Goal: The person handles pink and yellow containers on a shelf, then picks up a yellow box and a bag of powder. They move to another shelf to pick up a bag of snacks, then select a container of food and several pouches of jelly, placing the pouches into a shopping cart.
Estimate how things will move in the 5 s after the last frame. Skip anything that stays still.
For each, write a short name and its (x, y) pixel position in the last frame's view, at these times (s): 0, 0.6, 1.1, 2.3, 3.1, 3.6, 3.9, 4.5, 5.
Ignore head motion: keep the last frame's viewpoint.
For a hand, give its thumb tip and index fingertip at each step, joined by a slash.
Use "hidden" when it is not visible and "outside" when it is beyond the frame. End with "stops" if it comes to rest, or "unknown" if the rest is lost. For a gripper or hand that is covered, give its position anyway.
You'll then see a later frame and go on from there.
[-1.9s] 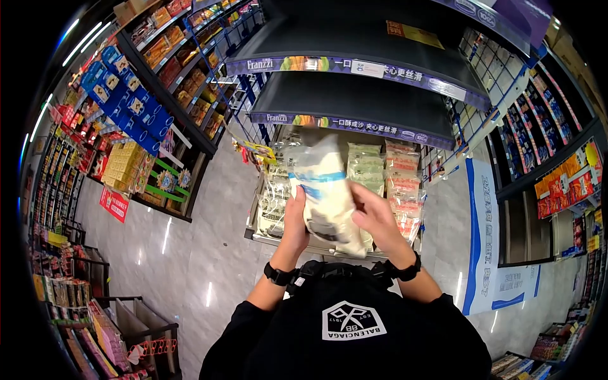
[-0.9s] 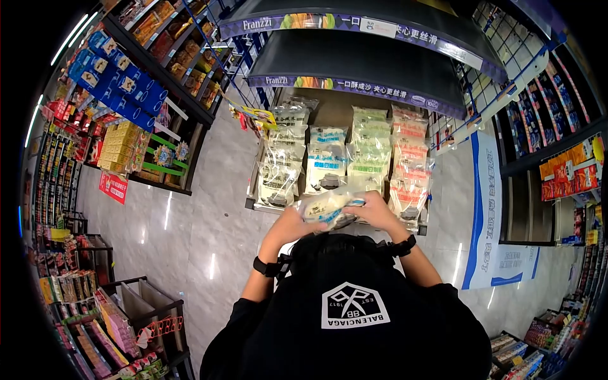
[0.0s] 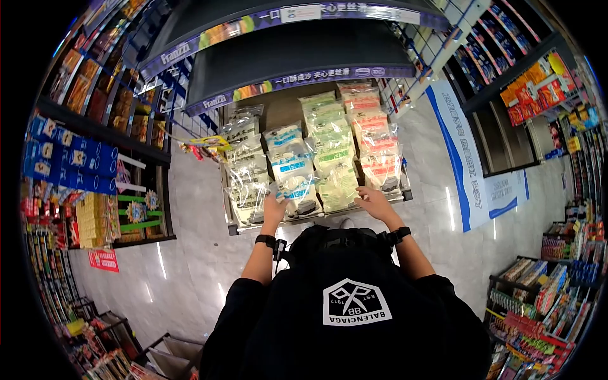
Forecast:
left hand: (288, 199)/(277, 191) (287, 196)/(273, 188) (308, 208)/(297, 198) (267, 323)/(258, 317) (252, 367)/(253, 367) (243, 372)/(248, 372) outside/(243, 377) outside/(221, 378) (170, 370)/(172, 369)
right hand: (356, 200)/(357, 190) (375, 190)/(381, 172) (370, 192)/(376, 171) (279, 259)/(277, 257) (204, 301)/(208, 298) (179, 319)/(183, 316) (177, 337)/(180, 333) (169, 337)/(171, 335) (142, 324)/(143, 323)

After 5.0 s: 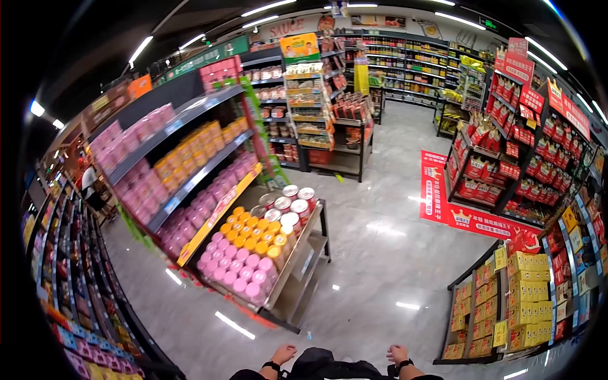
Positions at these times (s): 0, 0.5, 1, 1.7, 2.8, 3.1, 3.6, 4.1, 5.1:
left hand: (296, 349)/(295, 348) (323, 276)/(325, 274) (346, 224)/(345, 226) (335, 172)/(334, 175) (301, 90)/(299, 89) (300, 84)/(298, 84) stops
right hand: (390, 347)/(389, 346) (420, 286)/(419, 289) (407, 240)/(405, 244) (371, 161)/(371, 163) (308, 92)/(307, 90) (307, 83)/(306, 82) stops

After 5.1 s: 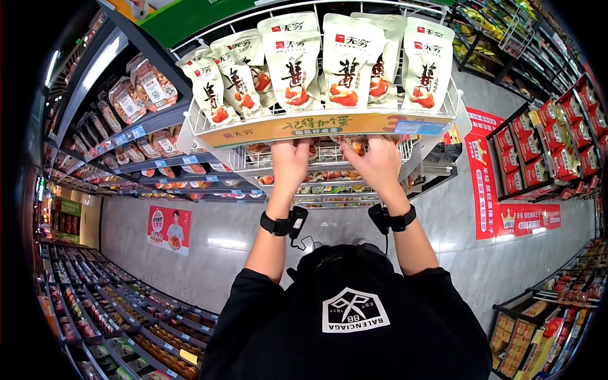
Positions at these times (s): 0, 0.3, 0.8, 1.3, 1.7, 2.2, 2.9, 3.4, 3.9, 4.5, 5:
left hand: (311, 134)/(309, 131) (303, 134)/(295, 127) (311, 134)/(302, 130) (307, 135)/(298, 132) (308, 137)/(302, 135) (310, 136)/(301, 135) (317, 139)/(311, 136) (306, 144)/(303, 137) (280, 145)/(264, 133) (291, 136)/(282, 130) (284, 134)/(276, 130)
right hand: (344, 146)/(359, 132) (351, 139)/(363, 128) (365, 132)/(367, 128) (364, 134)/(364, 126) (362, 137)/(363, 129) (362, 132)/(363, 123) (363, 133)/(368, 124) (359, 134)/(362, 123) (355, 136)/(360, 125) (356, 135)/(361, 126) (354, 142)/(352, 133)

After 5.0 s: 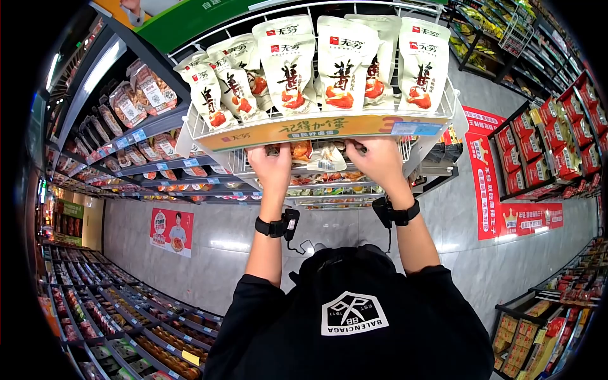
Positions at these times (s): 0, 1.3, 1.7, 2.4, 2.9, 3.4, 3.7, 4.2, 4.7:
left hand: (282, 136)/(274, 133) (283, 135)/(283, 132) (285, 137)/(283, 130) (287, 138)/(288, 134) (284, 136)/(284, 131) (284, 135)/(279, 129) (288, 138)/(283, 129) (295, 138)/(289, 135) (301, 139)/(296, 137)
right hand: (352, 144)/(350, 135) (350, 138)/(353, 125) (349, 140)/(352, 129) (345, 142)/(347, 131) (348, 138)/(353, 128) (349, 135)/(353, 125) (343, 143)/(344, 133) (330, 164)/(332, 153) (320, 156)/(327, 137)

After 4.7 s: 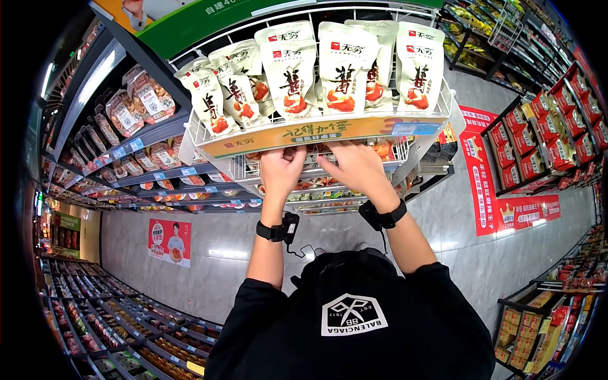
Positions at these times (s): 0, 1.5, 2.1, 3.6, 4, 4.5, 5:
left hand: (302, 144)/(296, 142) (311, 199)/(306, 206) (324, 261)/(324, 243) (474, 203)/(474, 197) (475, 181)/(470, 177) (494, 140)/(488, 126) (460, 95)/(452, 86)
right hand: (322, 159)/(327, 141) (395, 257)/(398, 250) (411, 281)/(411, 279) (483, 275)/(480, 275) (505, 228)/(499, 230) (509, 182)/(507, 184) (486, 122)/(484, 124)

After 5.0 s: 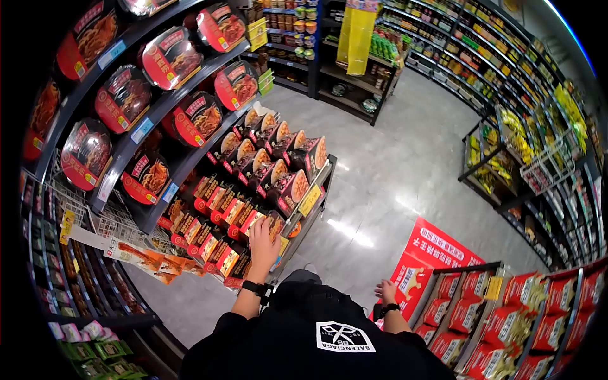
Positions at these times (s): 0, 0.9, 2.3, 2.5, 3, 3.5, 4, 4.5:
black boxed chicken rice meal: (310, 156) (314, 132) (317, 107) (315, 98) (307, 96) (332, 91) (328, 115) (318, 119)
left hand: (277, 236)/(268, 218) (284, 195)/(279, 192) (294, 138)/(287, 142) (277, 142)/(278, 139) (277, 142)/(275, 144) (326, 120)/(318, 114) (310, 158)/(298, 153) (310, 152)/(307, 154)
right hand: (382, 281)/(381, 279) (324, 143)/(320, 133) (320, 109)/(308, 120) (335, 102)/(311, 99) (330, 107)/(314, 100) (336, 108)/(321, 114) (336, 134)/(326, 121) (325, 140)/(317, 125)

